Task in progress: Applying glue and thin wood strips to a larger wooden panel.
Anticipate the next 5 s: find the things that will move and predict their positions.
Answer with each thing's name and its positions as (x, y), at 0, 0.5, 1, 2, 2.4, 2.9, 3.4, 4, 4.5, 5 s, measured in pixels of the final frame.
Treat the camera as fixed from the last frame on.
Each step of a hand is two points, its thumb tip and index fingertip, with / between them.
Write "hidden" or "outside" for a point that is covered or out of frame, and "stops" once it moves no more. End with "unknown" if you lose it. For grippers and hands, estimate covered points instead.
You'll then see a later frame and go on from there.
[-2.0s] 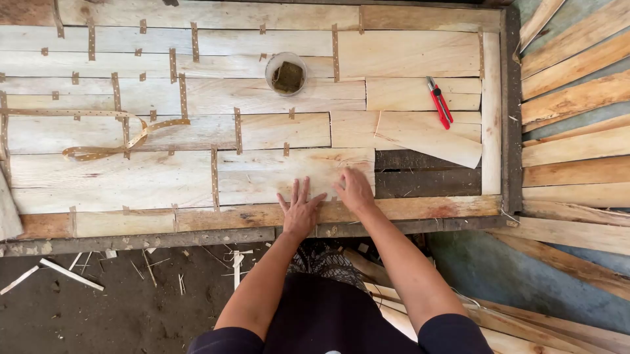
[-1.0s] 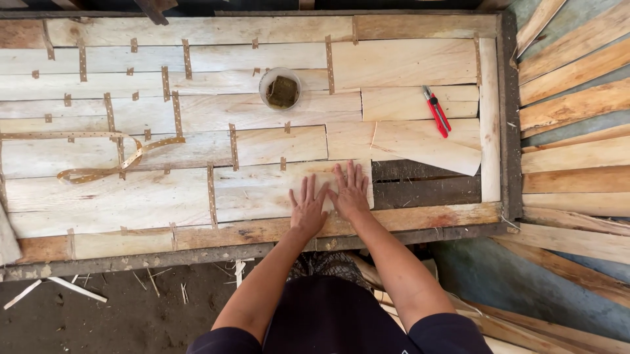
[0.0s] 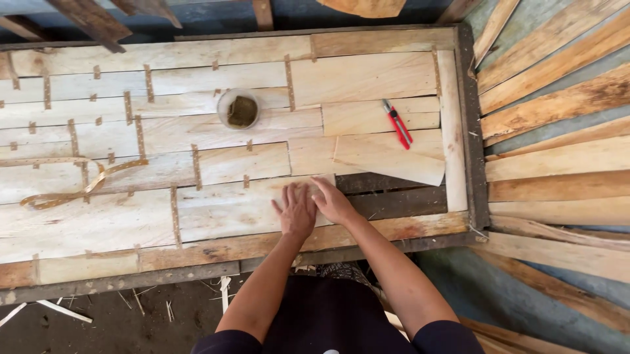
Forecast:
red utility knife: (398, 124) (395, 115) (360, 140) (325, 172) (326, 174) (331, 172) (334, 171) (340, 171) (348, 171) (354, 171)
left hand: (315, 200)/(305, 185) (320, 197)/(309, 178) (321, 196)/(313, 177) (320, 199)/(318, 178) (319, 199)/(318, 179) (319, 198)/(317, 179) (320, 197)/(317, 178) (320, 197)/(317, 177) (319, 197)/(316, 178) (325, 185)/(316, 175)
right hand: (314, 197)/(312, 177) (391, 128)/(403, 111) (360, 146)/(355, 138) (346, 173)/(320, 169) (347, 171)/(323, 171) (355, 171)/(329, 169) (355, 172)/(332, 168) (362, 171)/(339, 170) (373, 174)/(347, 167) (367, 173)/(353, 167)

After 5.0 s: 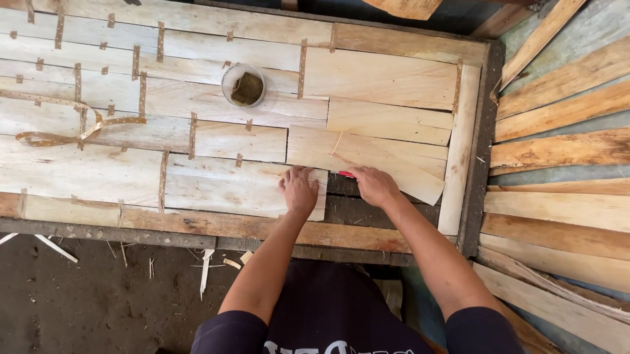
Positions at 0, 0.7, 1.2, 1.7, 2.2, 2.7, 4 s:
left hand: (316, 182)/(309, 170) (320, 172)/(318, 173) (321, 179)/(321, 170) (321, 181)/(320, 163) (320, 181)/(321, 162) (318, 173)/(317, 169) (314, 175)/(314, 173)

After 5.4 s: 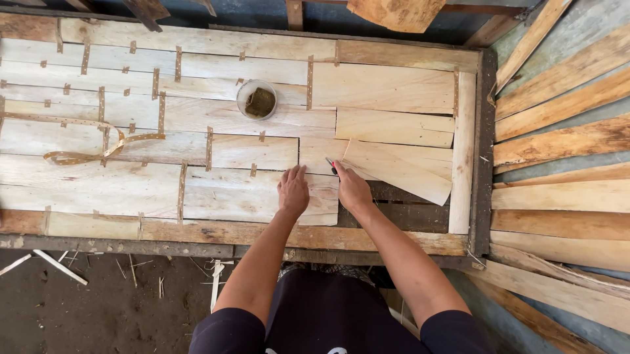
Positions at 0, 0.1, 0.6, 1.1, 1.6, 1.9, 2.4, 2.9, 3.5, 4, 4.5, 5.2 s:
red utility knife: (335, 168) (334, 168) (334, 166) (335, 167) (351, 174) (352, 173) (354, 172) (363, 184) (391, 157) (422, 136) (426, 137) (428, 142)
left hand: (304, 184)/(302, 166) (305, 186)/(304, 169) (304, 190)/(306, 170) (301, 193)/(307, 169) (306, 192)/(307, 169) (314, 190)/(329, 163) (326, 179)/(334, 151) (327, 173)/(333, 153) (330, 169)/(334, 150) (347, 151)/(342, 130) stops
right hand: (345, 181)/(336, 161) (345, 180)/(336, 161) (342, 180)/(337, 161) (342, 180)/(338, 159) (358, 191)/(356, 170) (362, 191)/(356, 170) (367, 191)/(358, 169) (369, 192)/(370, 183) (393, 166)/(396, 158) (421, 147)/(427, 136) (425, 149)/(429, 139) (427, 153)/(432, 145)

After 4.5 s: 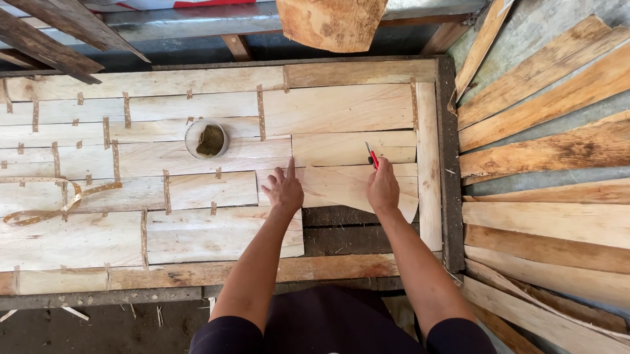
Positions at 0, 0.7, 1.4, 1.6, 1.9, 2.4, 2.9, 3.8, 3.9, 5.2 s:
left hand: (296, 181)/(289, 157) (297, 181)/(290, 159) (295, 181)/(291, 160) (293, 174)/(292, 165) (292, 170)/(290, 167) (297, 169)/(301, 148) (303, 165)/(302, 142) (287, 170)/(298, 151) (290, 170)/(298, 151) (285, 177)/(301, 154)

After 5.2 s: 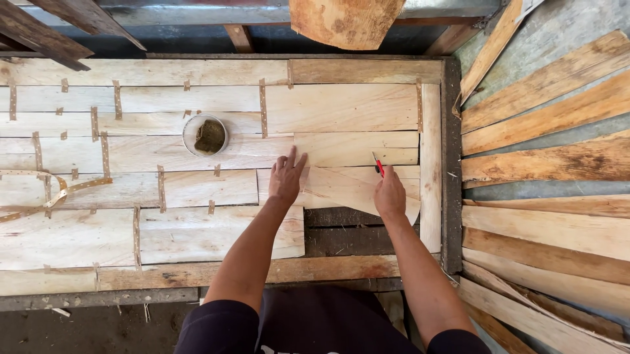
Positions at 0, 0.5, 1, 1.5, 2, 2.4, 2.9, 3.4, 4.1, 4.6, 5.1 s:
red utility knife: (380, 167) (379, 165) (382, 167) (367, 170) (347, 168) (329, 163) (329, 166) (358, 153) stops
left hand: (287, 176)/(304, 153) (291, 177)/(304, 153) (291, 173)/(304, 156) (292, 174)/(302, 159) (283, 176)/(301, 156) (284, 171)/(300, 160) (284, 171)/(299, 160) (284, 172)/(298, 159) (283, 175)/(300, 159) (293, 191)/(297, 178) (279, 222)/(276, 216)
right hand: (382, 179)/(386, 168) (382, 178)/(385, 170) (382, 176)/(386, 170) (369, 178)/(374, 173) (349, 175)/(351, 167) (331, 172)/(334, 163) (332, 175)/(334, 167) (359, 160)/(363, 148) (338, 177)/(336, 164) (327, 203)/(332, 182) (311, 216)/(320, 215)

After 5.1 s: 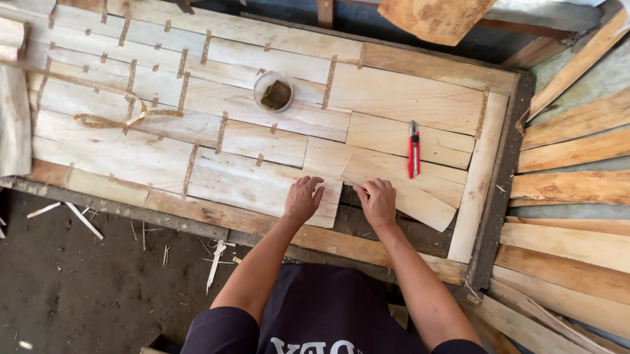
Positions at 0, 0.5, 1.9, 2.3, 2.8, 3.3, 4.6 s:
short pale wood veneer strip: (401, 190) (401, 190) (395, 194) (399, 197) (391, 219) (392, 222) (383, 221)
long brown paper tape strip: (128, 114) (128, 114) (198, 131) (213, 142) (215, 144) (211, 142) (207, 137)
left hand: (322, 188)/(321, 182) (251, 178)/(251, 170) (278, 167)/(282, 164) (294, 177)/(296, 173) (296, 180)/(299, 176) (293, 185)/(297, 180) (254, 181)/(251, 169)
right hand: (355, 189)/(363, 191) (293, 176)/(292, 167) (343, 186)/(350, 160) (363, 196)/(368, 164) (359, 224)/(353, 193) (333, 209)/(335, 185) (280, 189)/(282, 186)

